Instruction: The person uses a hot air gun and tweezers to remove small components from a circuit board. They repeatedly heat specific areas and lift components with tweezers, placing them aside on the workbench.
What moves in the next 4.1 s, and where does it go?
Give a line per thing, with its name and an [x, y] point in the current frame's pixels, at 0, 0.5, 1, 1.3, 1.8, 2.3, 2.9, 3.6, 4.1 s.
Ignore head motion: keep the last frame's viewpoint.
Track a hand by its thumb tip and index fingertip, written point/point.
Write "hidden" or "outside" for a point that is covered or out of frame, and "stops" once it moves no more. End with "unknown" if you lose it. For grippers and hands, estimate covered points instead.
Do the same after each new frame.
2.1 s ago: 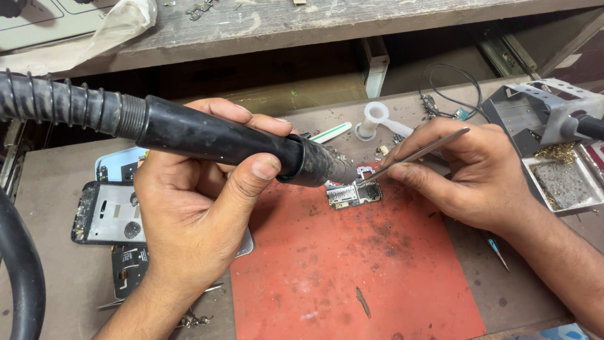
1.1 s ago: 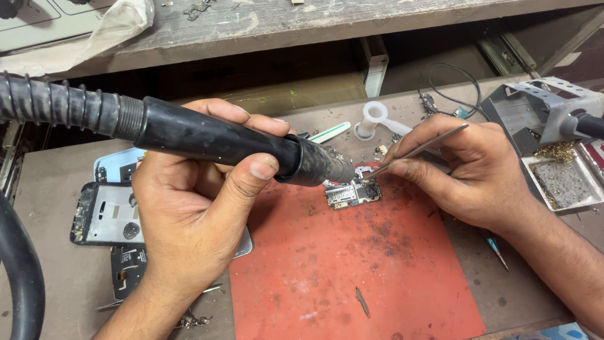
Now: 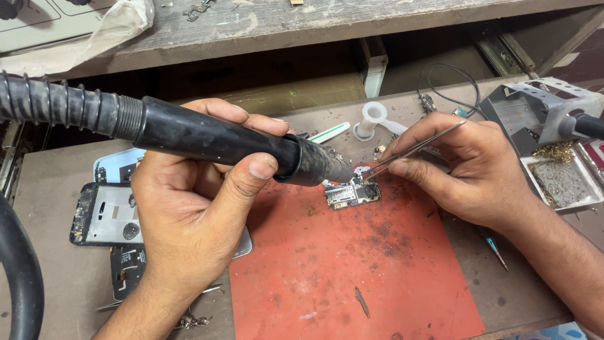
black hot air gun: [236, 144] [235, 144] [235, 144] [220, 134] [225, 137] [226, 139] [228, 139] [226, 137] [231, 141]
metal tweezers: [414, 149] [415, 148] [415, 146] [451, 112] [454, 111] [448, 114] [450, 114] [468, 109] [482, 114]
tiny dark chip: hidden hidden hidden [394, 154] [438, 124] [433, 126] [434, 126] [448, 121] [469, 130]
left hand: [265, 158]/[237, 123] [263, 158]/[237, 123] [264, 156]/[237, 119] [248, 143]/[220, 111] [250, 150]/[223, 109] [251, 149]/[226, 109] [255, 151]/[229, 110] [251, 149]/[225, 109] [253, 151]/[231, 110]
right hand: [397, 165]/[395, 154] [400, 166]/[396, 153] [401, 161]/[399, 151] [458, 111]/[453, 105] [478, 92]/[467, 99] [472, 97]/[460, 104] [473, 97]/[463, 104] [497, 89]/[487, 97] [507, 85]/[488, 93]

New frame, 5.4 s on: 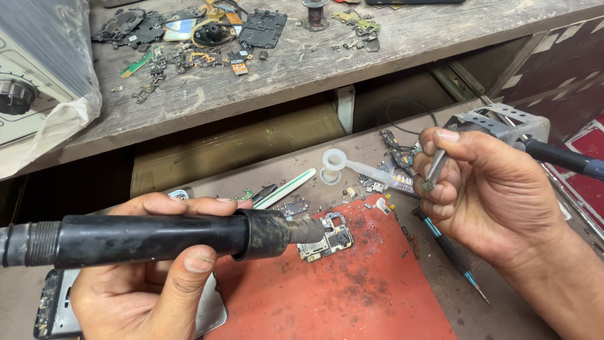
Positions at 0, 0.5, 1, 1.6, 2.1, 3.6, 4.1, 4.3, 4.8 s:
metal tweezers: [436, 166] [434, 166] [437, 166] [421, 158] [403, 179] [379, 188] [384, 184] stops
tiny dark chip: [428, 186] [426, 185] [428, 185] [363, 197] [341, 217] [326, 212] [334, 210] [335, 213] [341, 216]
left hand: [206, 241]/[175, 205] [208, 241]/[174, 205] [211, 240]/[178, 206] [204, 241]/[174, 202] [215, 239]/[182, 200] [215, 241]/[167, 215] [207, 248]/[169, 226] stops
right hand: [449, 135]/[440, 150] [448, 136]/[440, 150] [451, 136]/[440, 149] [425, 158]/[415, 155] [393, 195]/[394, 182] [368, 190]/[375, 175] [365, 191]/[372, 179] [364, 196]/[367, 183] [377, 202]/[372, 184]

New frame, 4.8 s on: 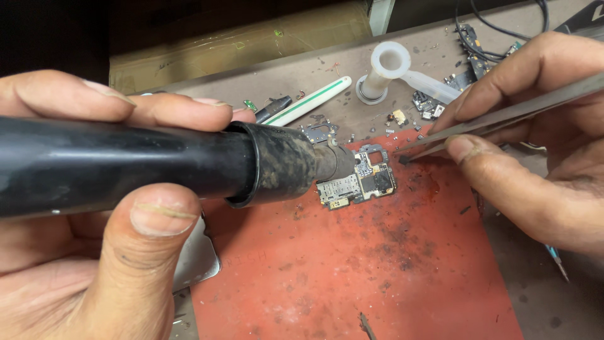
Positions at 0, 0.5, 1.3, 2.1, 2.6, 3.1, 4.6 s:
black hot air gun: [142, 166] [140, 167] [151, 164] [153, 169] [155, 170] [158, 169] [165, 178]
metal tweezers: [500, 117] [513, 90] [488, 94] [478, 116] [468, 124] [465, 123] [480, 115]
left hand: [190, 196]/[116, 139] [185, 198]/[112, 138] [193, 187]/[122, 126] [202, 186]/[125, 134] [195, 182]/[123, 132] [202, 180]/[125, 131] [216, 198]/[143, 146]
right hand: [468, 144]/[469, 114] [476, 112]/[482, 80] [434, 133]/[451, 93] [413, 150]/[446, 112] [411, 155]/[440, 125] [406, 154]/[436, 121] [420, 152]/[447, 117]

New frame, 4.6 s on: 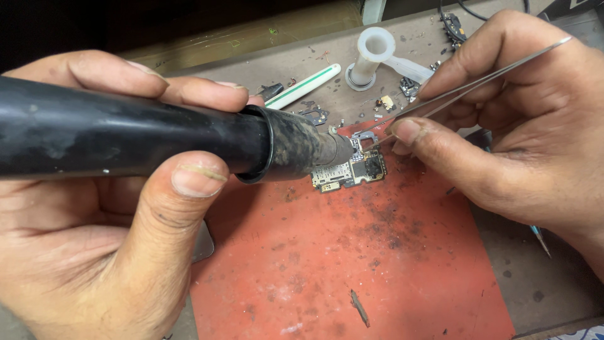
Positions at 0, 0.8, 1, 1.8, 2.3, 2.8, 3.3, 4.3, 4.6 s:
metal tweezers: [468, 88] [468, 91] [458, 97] [467, 95] [468, 95] [467, 93] [482, 78] [477, 88] [479, 82]
right hand: [411, 127]/[437, 90] [410, 128]/[433, 94] [405, 130]/[427, 100] [404, 131]/[431, 100] [408, 128]/[437, 96] [406, 123]/[432, 89] [417, 100]/[451, 71] [424, 104]/[448, 88] [435, 99]/[453, 78]

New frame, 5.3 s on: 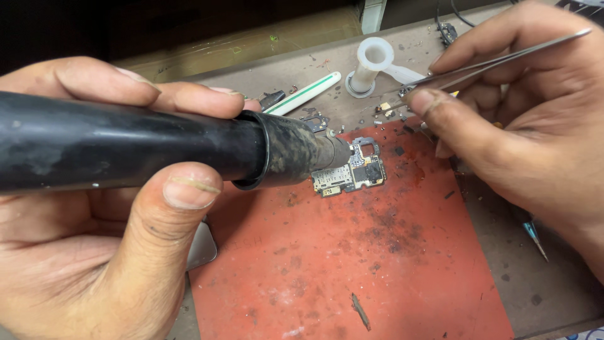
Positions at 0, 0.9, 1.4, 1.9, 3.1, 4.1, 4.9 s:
black hot air gun: [162, 145] [152, 136] [153, 139] [151, 141] [159, 145] [172, 154] [172, 157]
metal tweezers: [483, 67] [468, 86] [464, 101] [466, 104] [467, 111] stops
left hand: [213, 168]/[134, 114] [198, 160]/[124, 105] [201, 166]/[128, 113] [204, 168]/[121, 113] [211, 171]/[129, 117] [224, 178]/[148, 117] [227, 175]/[147, 115]
right hand: [419, 93]/[446, 67] [424, 117]/[435, 99] [418, 128]/[417, 121] [420, 128]/[423, 122] [419, 132]/[423, 132] stops

